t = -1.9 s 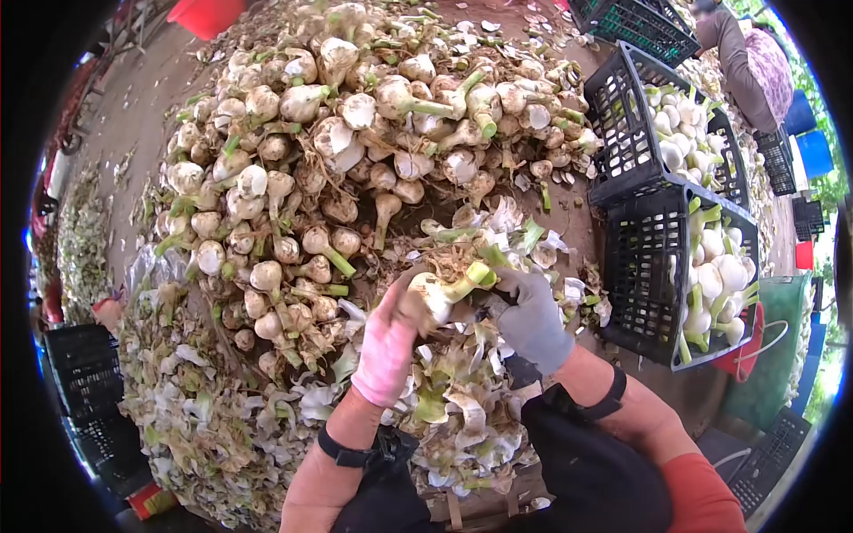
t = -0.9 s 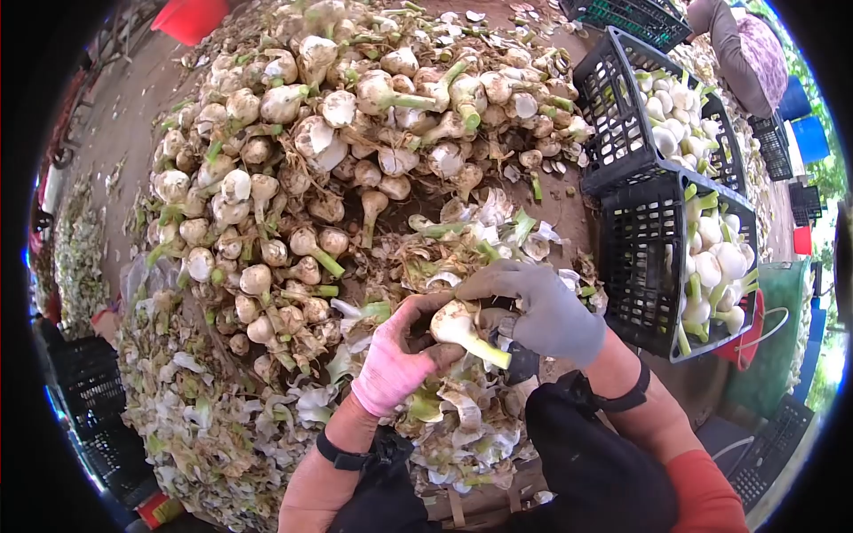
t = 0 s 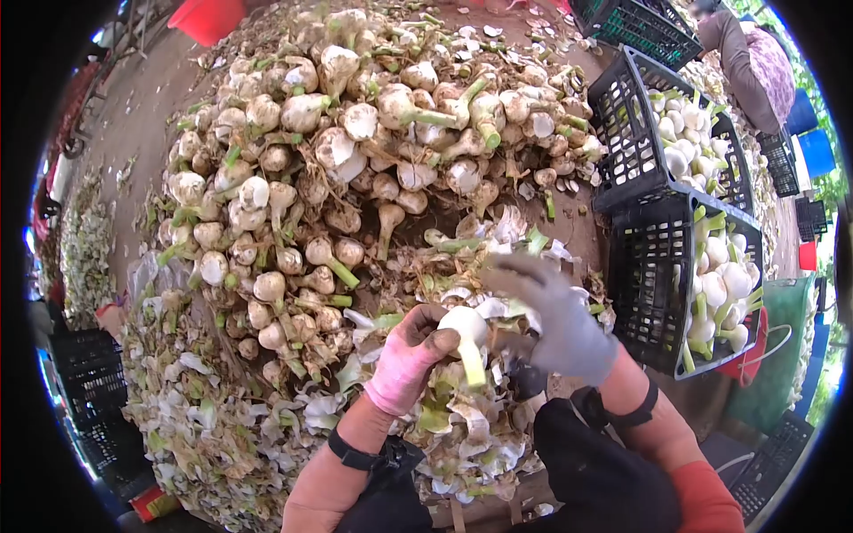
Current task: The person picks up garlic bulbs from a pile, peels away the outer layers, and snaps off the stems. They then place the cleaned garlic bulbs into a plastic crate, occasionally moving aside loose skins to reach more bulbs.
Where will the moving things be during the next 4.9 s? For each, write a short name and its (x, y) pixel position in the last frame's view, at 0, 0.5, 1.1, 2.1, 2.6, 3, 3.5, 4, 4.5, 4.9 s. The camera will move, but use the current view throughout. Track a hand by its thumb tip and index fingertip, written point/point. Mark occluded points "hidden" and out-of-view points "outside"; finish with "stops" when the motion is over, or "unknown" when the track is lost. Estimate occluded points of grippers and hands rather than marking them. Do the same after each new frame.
garlic bulb with short green stem: (462, 328) (708, 136) hidden hidden hidden hidden hidden hidden hidden hidden
garlic bulb with long stem: (391, 217) (391, 212) (417, 255) (433, 319) (439, 300) (435, 257) (672, 132) hidden hidden hidden
small garlic bulb with thin stem: (384, 187) (384, 187) (384, 187) (384, 187) (384, 187) (384, 187) (384, 181) (418, 262) (450, 318) (454, 311)
left hand: (454, 334)/(455, 316) (401, 229)/(383, 211) (441, 286)/(405, 247) (418, 300)/(414, 276) (419, 276)/(404, 257) (403, 252)/(405, 235) (394, 206)/(381, 174) (427, 276)/(405, 252) (469, 343)/(443, 308) (479, 332)/(446, 299)
right hand: (505, 324)/(485, 281) (711, 152)/(696, 127) (479, 269)/(463, 251) (473, 320)/(467, 316) (490, 301)/(485, 301) (477, 349)/(463, 295) (698, 167)/(664, 137) (479, 298)/(469, 292) (467, 293)/(447, 289) (479, 299)/(458, 286)

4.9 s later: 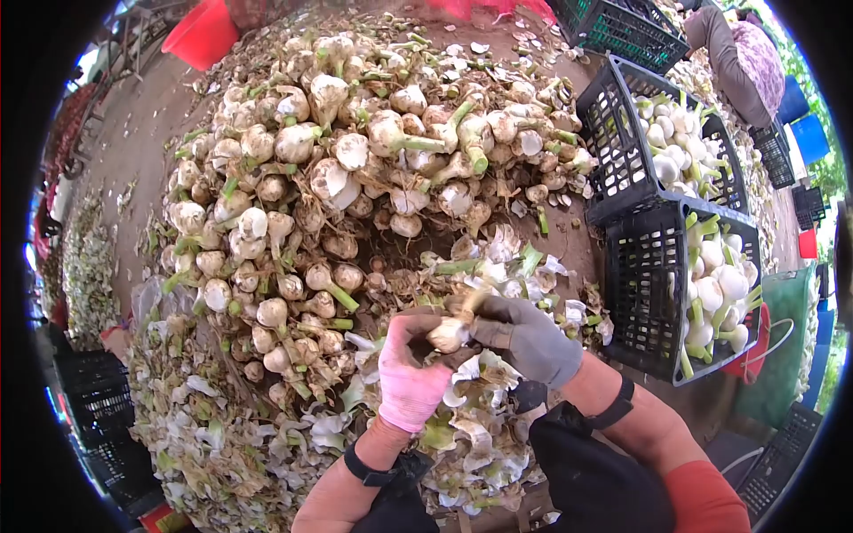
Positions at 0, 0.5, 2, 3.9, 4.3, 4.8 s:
small garlic bulb with thin stem: (448, 334) (441, 320) (441, 344) (669, 104) hidden hidden
garlic bulb with brown skin: (348, 277) (348, 277) (348, 277) (339, 276) (348, 308) (416, 363)
garlic bulb with thick green stem: (317, 277) (317, 277) (317, 277) (313, 274) (339, 275) (339, 275)
left hand: (473, 353)/(440, 323) (453, 336)/(433, 307) (428, 347)/(451, 324) (357, 286)/(346, 268) (364, 319)/(332, 292) (447, 373)/(397, 337)
right hand: (471, 323)/(452, 309) (467, 320)/(463, 313) (484, 318)/(470, 303) (681, 156)/(647, 133) (493, 316)/(476, 307) (428, 338)/(421, 311)

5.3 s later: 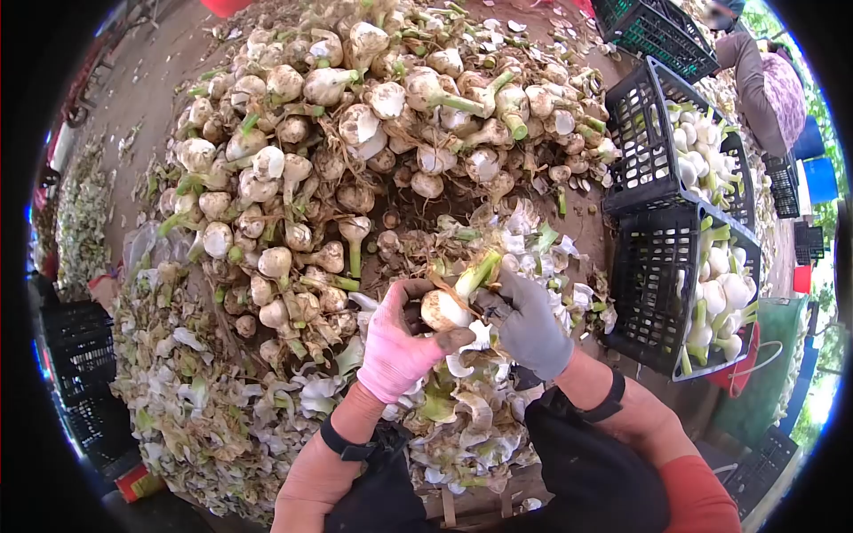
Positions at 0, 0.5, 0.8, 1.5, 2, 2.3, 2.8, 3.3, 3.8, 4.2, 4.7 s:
garlic bulb with brown skin: (444, 309) (453, 312) (489, 325) (508, 341) (486, 303) (686, 117) hidden hidden hidden hidden hidden
garlic bulb with thick green stem: (355, 228) (355, 228) (355, 228) (355, 228) (355, 228) (356, 227) (437, 262) (465, 308) (469, 302) (448, 313) (445, 303)
left hand: (468, 332)/(430, 288) (439, 310)/(458, 289) (475, 359)/(472, 297) (483, 367)/(485, 310) (433, 291)/(434, 286) (361, 238)/(348, 213) (460, 287)/(424, 232) (472, 330)/(452, 283) (480, 332)/(454, 278) (417, 275)/(458, 290) (450, 280)/(440, 267)
right hand: (473, 297)/(468, 281) (502, 299)/(486, 283) (538, 248)/(528, 224) (501, 289)/(489, 267) (484, 338)/(470, 286) (697, 164)/(672, 137) (488, 262)/(474, 238) (492, 283)/(475, 259) (496, 296)/(484, 260) (494, 315)/(486, 302) (492, 299)/(488, 296)

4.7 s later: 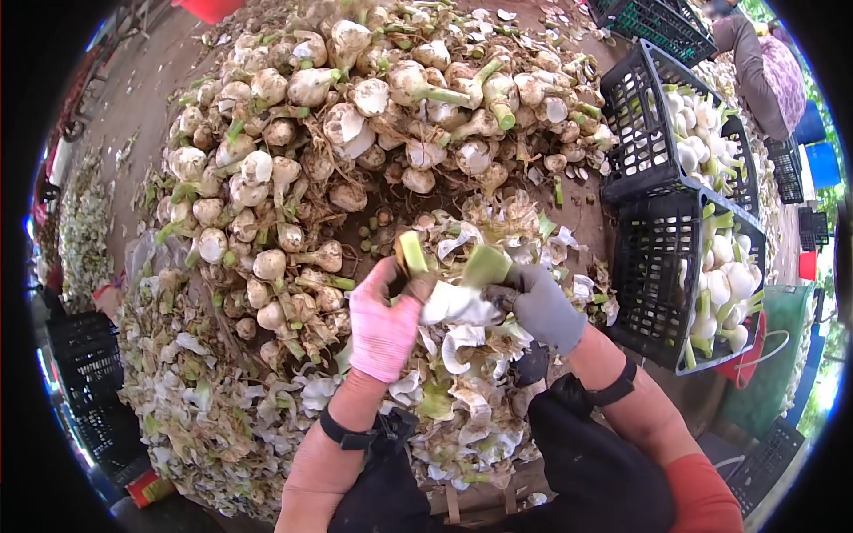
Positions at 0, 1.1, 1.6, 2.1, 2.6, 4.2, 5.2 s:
garlic bulb with thick green stem: (435, 301) (670, 149) hidden hidden hidden hidden hidden
garlic bulb with dry stem: (328, 256) (332, 259) (437, 284) (438, 296) (429, 305) (700, 143) hidden
large round garlic bulb: (269, 264) (269, 264) (269, 264) (269, 264) (269, 264) (266, 266) (449, 292)
left hand: (437, 278)/(427, 265) (341, 268)/(329, 229) (448, 313)/(415, 265) (459, 320)/(420, 278) (393, 268)/(436, 278) (287, 272)/(257, 257) (481, 321)/(433, 267)
right hand: (485, 296)/(481, 292) (682, 169)/(655, 143) (486, 256)/(461, 241) (471, 282)/(459, 269) (484, 314)/(468, 300) (713, 170)/(683, 139) (469, 269)/(462, 254)

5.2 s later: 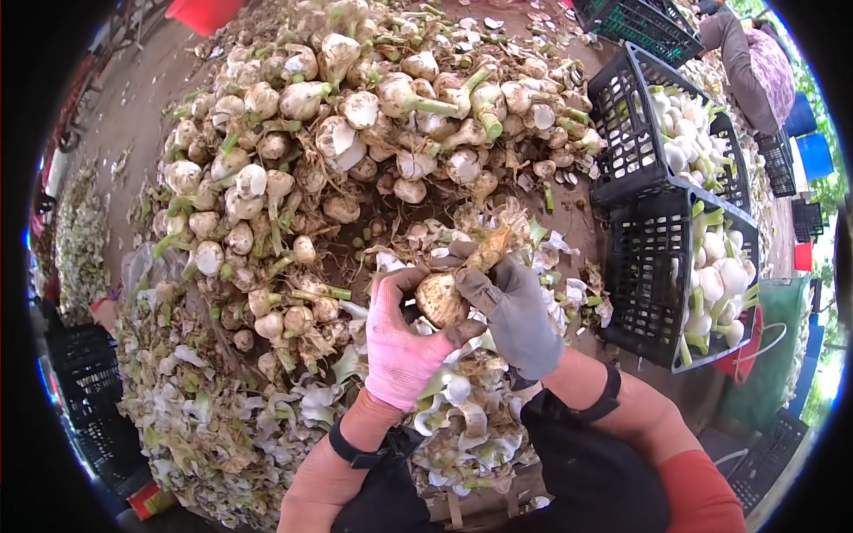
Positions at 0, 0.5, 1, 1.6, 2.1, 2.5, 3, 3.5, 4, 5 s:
large round garlic bulb: (441, 298) (440, 314) (430, 324) (397, 268) (499, 306) (737, 242) hidden hidden hidden hidden
small garlic bulb with pale stem: (304, 249) (304, 249) (304, 249) (304, 249) (304, 249) (314, 250) (437, 307) (427, 309) (437, 311) (465, 330)
left hand: (474, 326)/(425, 275) (413, 296)/(447, 285) (452, 310)/(434, 280) (351, 277)/(355, 265) (460, 327)/(462, 293) (322, 264)/(309, 235) (456, 327)/(425, 281) (423, 312)/(429, 285) (446, 320)/(438, 293) (464, 349)/(457, 309)
right hand: (460, 275)/(453, 261) (476, 301)/(470, 282) (470, 318)/(459, 310) (477, 429)/(453, 430) (486, 333)/(481, 280) (705, 294)/(673, 229) (466, 290)/(455, 282) (460, 306)/(455, 294) (482, 321)/(463, 296) (488, 324)/(474, 305)

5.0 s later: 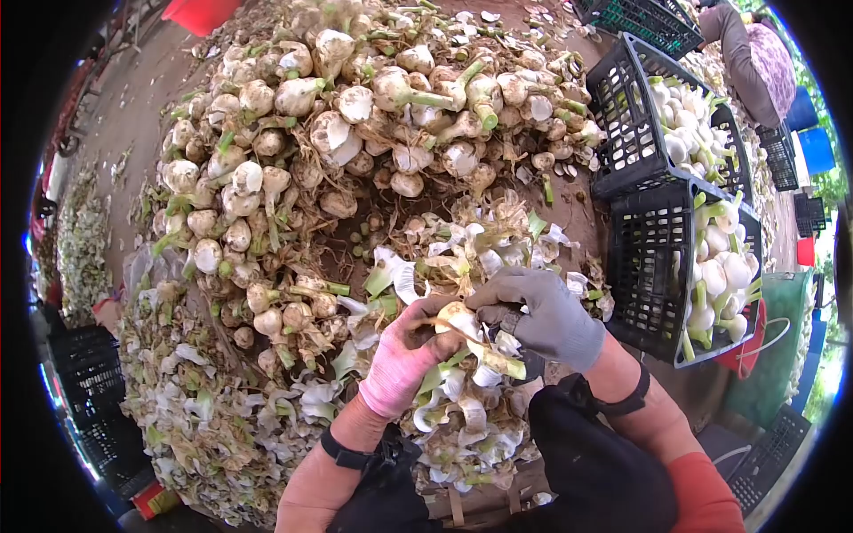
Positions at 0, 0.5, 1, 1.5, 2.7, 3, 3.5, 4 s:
small garlic bulb with pale stem: (458, 324) (476, 361) (428, 310) (404, 291) (697, 137) hidden hidden hidden
garlic bulb with dirty skin: (324, 306) (324, 306) (324, 306) (324, 306) (324, 306) (344, 307) (417, 322) (425, 304)
small tan garlic bulb: (260, 297) (260, 297) (260, 297) (260, 297) (253, 297) (281, 280) (324, 247) (324, 247)
left hand: (460, 344)/(453, 304) (468, 379)/(480, 342) (446, 323)/(420, 276) (422, 305)/(390, 258) (298, 315)/(295, 289) (331, 310)/(328, 298) (435, 333)/(406, 283) (438, 328)/(407, 281)
right hand: (484, 318)/(470, 299) (492, 278)/(488, 272) (456, 351)/(461, 342) (479, 326)/(468, 279) (704, 155)/(670, 125) (466, 299)/(453, 283) (450, 310)/(448, 294) (449, 292)/(441, 284)

